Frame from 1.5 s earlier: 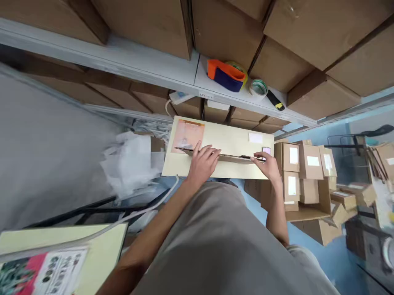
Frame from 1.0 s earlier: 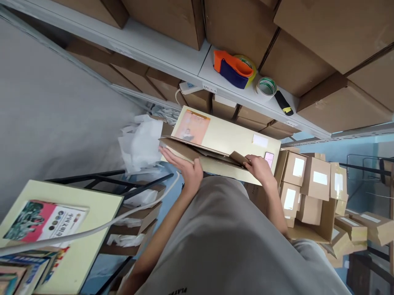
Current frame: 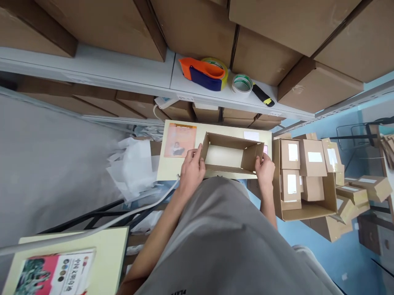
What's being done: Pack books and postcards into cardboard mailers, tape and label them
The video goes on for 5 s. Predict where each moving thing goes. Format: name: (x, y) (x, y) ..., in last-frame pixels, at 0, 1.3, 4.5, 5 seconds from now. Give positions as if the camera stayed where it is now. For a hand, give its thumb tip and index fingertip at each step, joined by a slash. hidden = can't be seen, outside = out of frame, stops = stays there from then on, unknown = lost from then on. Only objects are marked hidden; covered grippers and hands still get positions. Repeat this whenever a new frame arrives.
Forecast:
brown cardboard mailer box: (232, 154) (231, 156) (224, 155) (226, 152)
left hand: (201, 160)/(203, 144) (210, 155)/(209, 150) unknown
right hand: (258, 158)/(257, 158) (252, 148)/(250, 149) (246, 150)/(245, 146) (246, 146)/(245, 145)

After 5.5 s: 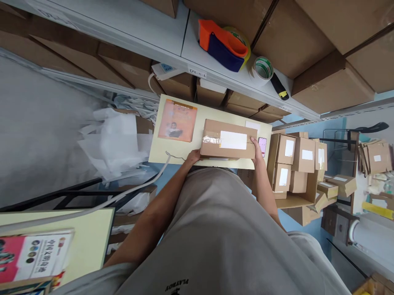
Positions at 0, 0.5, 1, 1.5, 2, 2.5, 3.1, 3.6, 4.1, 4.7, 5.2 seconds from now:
orange and blue tape dispenser: (223, 46) (223, 46) (223, 46) (218, 41) (227, 93) (233, 129) (229, 139) (232, 147) (235, 152) (254, 144) (255, 139)
left hand: (206, 148)/(201, 152) (212, 131)/(206, 125) (216, 106)/(214, 95) (213, 76)/(218, 66) (216, 126)/(213, 118) (222, 149)/(222, 144) (214, 145)/(213, 129) (225, 146)/(220, 145) (210, 141)/(206, 141) (203, 131)/(198, 133) (193, 130)/(190, 134)
right hand: (252, 137)/(248, 137) (250, 139)/(248, 137) (246, 125)/(247, 115) (221, 59)/(226, 42) (222, 107)/(222, 99) (228, 142)/(223, 136) (225, 157)/(226, 144) (231, 163)/(234, 154) (234, 161)/(242, 159) (251, 155)/(264, 156) (248, 144)/(264, 149)

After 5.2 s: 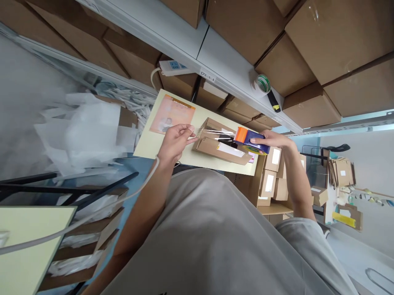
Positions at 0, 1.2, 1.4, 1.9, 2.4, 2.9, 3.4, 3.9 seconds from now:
brown cardboard mailer box: (223, 142) (223, 142) (223, 142) (227, 143) (239, 147) (245, 150) (250, 152) (238, 153)
orange and blue tape dispenser: (252, 140) (241, 145) (240, 144) (239, 144) (246, 148) (252, 153) (257, 157) (247, 157)
left hand: (197, 125)/(192, 130) (193, 127)/(189, 129) (197, 129)/(193, 131) (212, 128)/(212, 118) (222, 135)/(219, 123) (211, 144)/(203, 138) (235, 164)/(233, 139) (225, 169)/(227, 142)
right hand: (248, 142)/(259, 150) (238, 148)/(246, 153) (237, 147)/(246, 154) (235, 147)/(244, 154) (241, 151)/(248, 158) unknown

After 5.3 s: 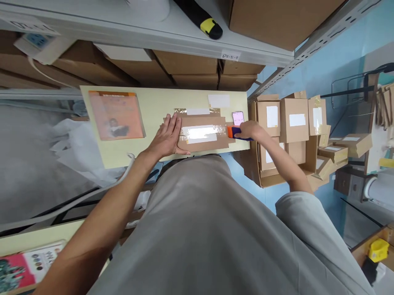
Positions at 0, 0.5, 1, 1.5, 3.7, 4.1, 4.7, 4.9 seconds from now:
brown cardboard mailer box: (201, 132) (182, 132) (126, 123) (133, 124) (150, 124) (157, 124) (152, 129) (143, 132)
orange and blue tape dispenser: (239, 132) (224, 121) (122, 11) outside outside stops
left hand: (193, 154)/(179, 117) (171, 156)/(161, 119) (143, 103)/(123, 65) (96, 91)/(66, 64) (83, 121)/(110, 122) (118, 131)/(123, 132) (152, 146)/(138, 123) (151, 151)/(133, 127)
right hand: (236, 137)/(242, 133) (221, 126)/(230, 124) (131, 45)/(148, 28) outside (206, 121)/(204, 118) (197, 127)/(201, 131) (167, 117)/(166, 94) (165, 113)/(165, 87)

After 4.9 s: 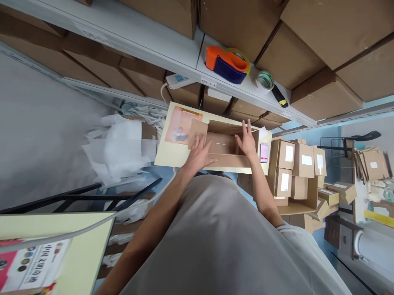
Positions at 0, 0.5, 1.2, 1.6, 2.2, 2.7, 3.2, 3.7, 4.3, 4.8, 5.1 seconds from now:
brown cardboard mailer box: (222, 143) (224, 140) (229, 142) (228, 149) (230, 141) (230, 141) (228, 145) (229, 145) (229, 142) (228, 141) (217, 139)
thin orange book: (182, 126) (183, 125) (170, 112) (235, 132) (233, 143) (226, 146) (228, 147) (230, 146) hidden hidden hidden
left hand: (216, 157)/(212, 139) (180, 131)/(168, 127) (158, 132)/(148, 127) (208, 136)/(207, 131) (221, 144)/(228, 143) (218, 144)/(222, 142) (216, 150)/(221, 138) (225, 164)/(223, 145) (212, 139)/(209, 135) (209, 136)/(208, 133) (194, 133)/(193, 129)
right hand: (236, 135)/(241, 121) (236, 150)/(241, 145) (237, 148)/(236, 145) (242, 149)/(242, 143) (241, 148)/(238, 141) (234, 147)/(235, 143) (243, 147)/(241, 139) (246, 130)/(249, 122) (245, 144)/(243, 141) (245, 145)/(243, 141) (235, 142)/(233, 137)

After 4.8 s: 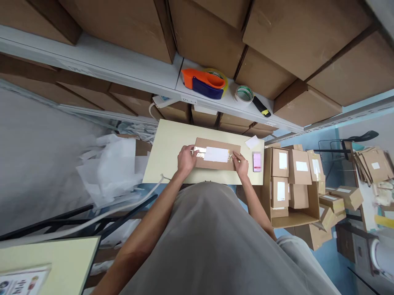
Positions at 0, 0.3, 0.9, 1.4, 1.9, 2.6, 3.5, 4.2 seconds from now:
brown cardboard mailer box: (217, 154) (205, 153) stops
orange and blue tape dispenser: (204, 84) (204, 84) (204, 84) (203, 81) (199, 95) (196, 154) (185, 172) (188, 169)
left hand: (196, 151)/(196, 147) (180, 149)/(180, 145) (177, 146)/(175, 135) (177, 103)/(182, 94) (176, 129)/(178, 122) (169, 159)/(174, 151) (154, 166)/(165, 166) (163, 157)/(163, 159)
right hand: (234, 156)/(233, 152) (223, 154)/(222, 150) (218, 154)/(219, 149) (205, 94)/(209, 81) (193, 106)/(200, 98) (183, 166)/(192, 158) (178, 185)/(186, 175) (182, 176)/(196, 173)

